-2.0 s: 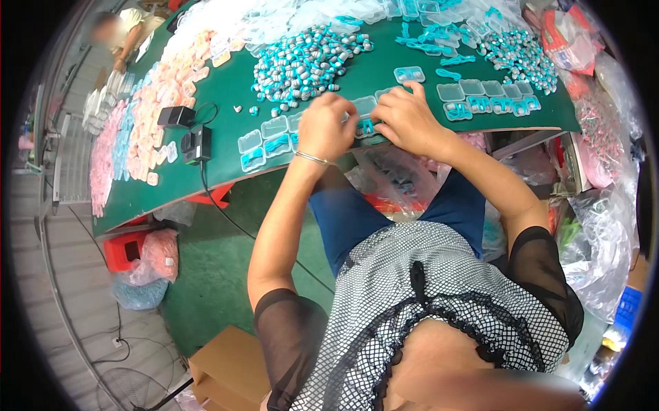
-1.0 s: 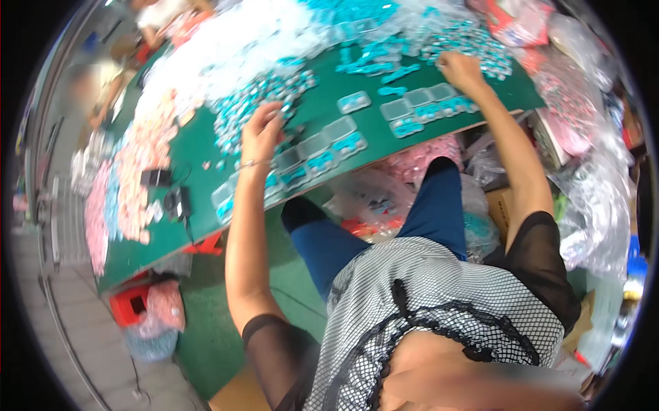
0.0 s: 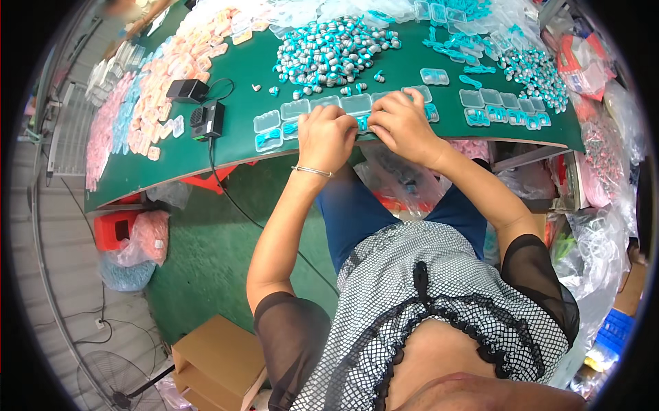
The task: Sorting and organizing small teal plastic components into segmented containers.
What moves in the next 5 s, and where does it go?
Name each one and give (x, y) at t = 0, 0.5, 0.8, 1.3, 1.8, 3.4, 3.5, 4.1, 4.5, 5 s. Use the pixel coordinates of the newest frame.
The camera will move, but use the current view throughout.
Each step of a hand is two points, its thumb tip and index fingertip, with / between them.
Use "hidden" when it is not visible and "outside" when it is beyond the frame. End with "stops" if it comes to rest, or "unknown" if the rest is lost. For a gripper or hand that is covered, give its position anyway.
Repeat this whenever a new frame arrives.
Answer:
left hand: (353, 130)/(353, 126) (347, 86)/(351, 80) (350, 89)/(345, 88) (353, 79)/(354, 81) (354, 77)/(353, 72) (319, 130)/(320, 124) (320, 131)/(320, 124) (319, 129)/(318, 126) (318, 131)/(317, 130) (318, 130)/(316, 123)
right hand: (375, 127)/(375, 124) (414, 109)/(412, 104) (469, 94)/(467, 91) (507, 79)/(504, 75) (490, 70)/(487, 64) unknown

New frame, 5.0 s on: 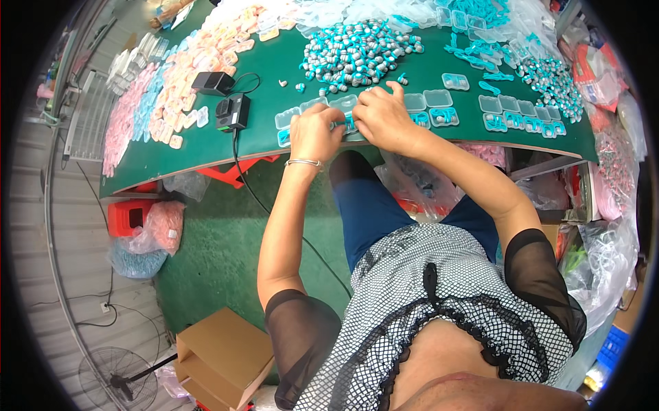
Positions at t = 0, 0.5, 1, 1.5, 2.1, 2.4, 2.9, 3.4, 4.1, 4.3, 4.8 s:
small teal and grey earplug: hidden hidden hidden (340, 81) (338, 97) (314, 120) (303, 133) hidden hidden hidden hidden
left hand: (341, 128)/(339, 121) (341, 110)/(342, 102) (354, 95)/(355, 90) (349, 84)/(345, 81) (333, 99)/(330, 93) (311, 124)/(310, 117) (312, 130)/(310, 124) (313, 128)/(312, 124) (314, 129)/(312, 126) (314, 128)/(312, 125) (293, 90)/(297, 84)
right hand: (359, 121)/(361, 119) (408, 91)/(409, 91) (508, 93)/(509, 91) (528, 83)/(525, 81) (519, 83)/(522, 80) (517, 74)/(516, 69) (337, 120)/(335, 118) (333, 120)/(331, 119) (332, 119)/(330, 118) (332, 119)/(330, 118) (374, 113)/(371, 109)

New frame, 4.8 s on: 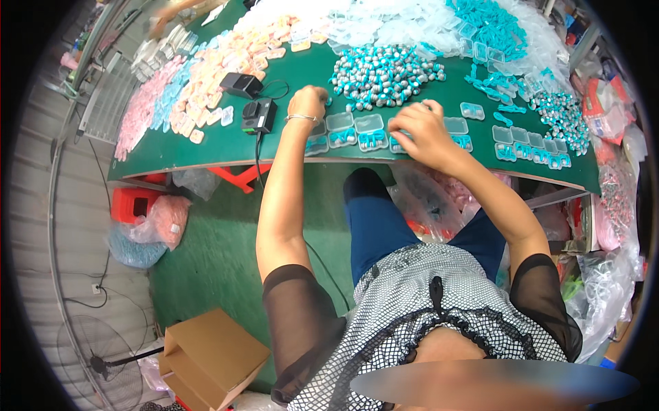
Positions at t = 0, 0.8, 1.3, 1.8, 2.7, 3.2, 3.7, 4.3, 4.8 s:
small teal and grey earplug: (326, 101) (314, 91) (314, 121) (311, 143) hidden hidden hidden hidden hidden
left hand: (321, 102)/(325, 97) (311, 92)/(308, 91) (313, 128)/(310, 123) (309, 148)/(306, 142) (317, 150)/(308, 134) (320, 151)/(307, 130) (313, 140)/(307, 131) (331, 146)/(316, 125) (344, 144)/(329, 108)
right hand: (397, 133)/(395, 129) (537, 111)/(536, 106) (540, 108)/(542, 107) (395, 131)/(391, 124) (328, 132)/(325, 125) (326, 123)/(326, 117) (323, 139)/(318, 130) (355, 111)/(353, 108) (353, 115)/(347, 107)

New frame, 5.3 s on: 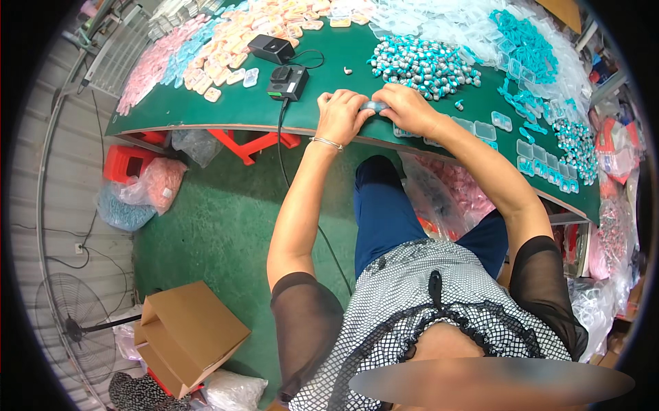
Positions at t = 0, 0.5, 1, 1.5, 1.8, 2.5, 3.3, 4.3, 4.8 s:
clear plastic case with teal parts: (405, 130) (405, 130) (407, 120) (407, 117) (404, 114) (397, 121) (408, 120) (404, 119) (397, 117)
left hand: (372, 113)/(367, 102) (362, 120)/(358, 103) (402, 139)/(398, 112) (403, 128)/(398, 105) (400, 122)/(395, 110) (390, 131)/(389, 111) (401, 127)/(397, 112) (403, 129)/(397, 115) (392, 127)/(390, 113)
right hand: (383, 113)/(376, 100) (399, 100)/(397, 94) (414, 110)/(412, 102) (415, 129)/(413, 110) (409, 124)/(406, 109) (425, 113)/(423, 99) (413, 127)/(411, 114) (416, 125)/(412, 110) (409, 121)/(402, 105)

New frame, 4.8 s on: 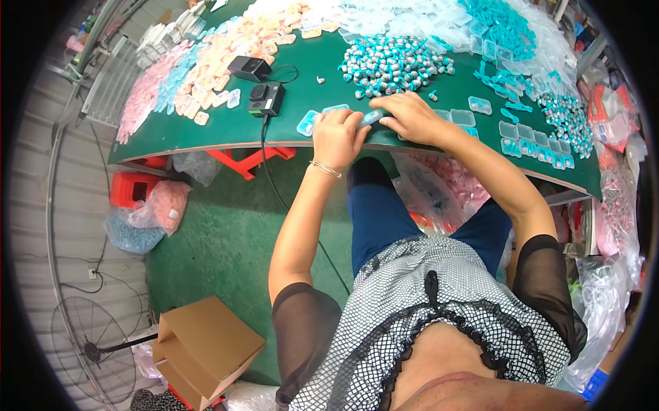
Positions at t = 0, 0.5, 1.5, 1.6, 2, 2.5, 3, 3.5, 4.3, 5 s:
clear plastic case with teal parts: (372, 117) (364, 110) (356, 117) stops
clear plastic case with teal parts: (410, 129) (410, 129) (402, 123) (402, 124) (392, 123) (381, 121) stops
clear plastic case with teal parts: (439, 132) (439, 132) (439, 132) (439, 132) (439, 132) (436, 127) (426, 123) (402, 122) stops
clear plastic case with teal parts: (464, 122) (464, 122) (464, 122) (464, 122) (464, 122) (464, 125) (464, 127) (463, 129) (462, 132) (444, 123)
left hand: (367, 128)/(362, 115) (394, 141)/(385, 117) (398, 131)/(393, 119) (397, 132)/(393, 120) (428, 146)/(425, 122) (430, 135)/(428, 118) (420, 132)/(419, 120) (455, 147)/(455, 121) (456, 140)/(458, 125) (491, 155)/(494, 131)
right hand: (383, 120)/(374, 105) (422, 111)/(421, 107) (407, 128)/(407, 117) (410, 129)/(407, 116) (441, 112)/(437, 104) (440, 136)/(439, 121) (440, 124)/(437, 111) (467, 116)/(465, 110) (468, 141)/(467, 125) (508, 127)/(506, 119)

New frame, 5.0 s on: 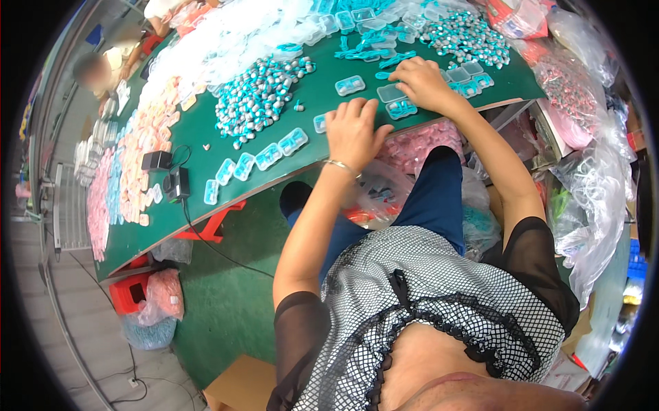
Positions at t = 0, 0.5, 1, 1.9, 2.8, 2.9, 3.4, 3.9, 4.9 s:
clear plastic case with teal parts: (396, 103) (396, 106) (397, 109) (392, 110) (393, 110) (392, 110) stops
right hand: (400, 86)/(395, 79) (400, 95)/(394, 85) (407, 119)/(401, 103) (404, 119)/(398, 99) (404, 120)/(396, 99) (404, 121)/(397, 99) (405, 121)/(398, 103) (402, 118)/(396, 102) (399, 119)/(393, 104)

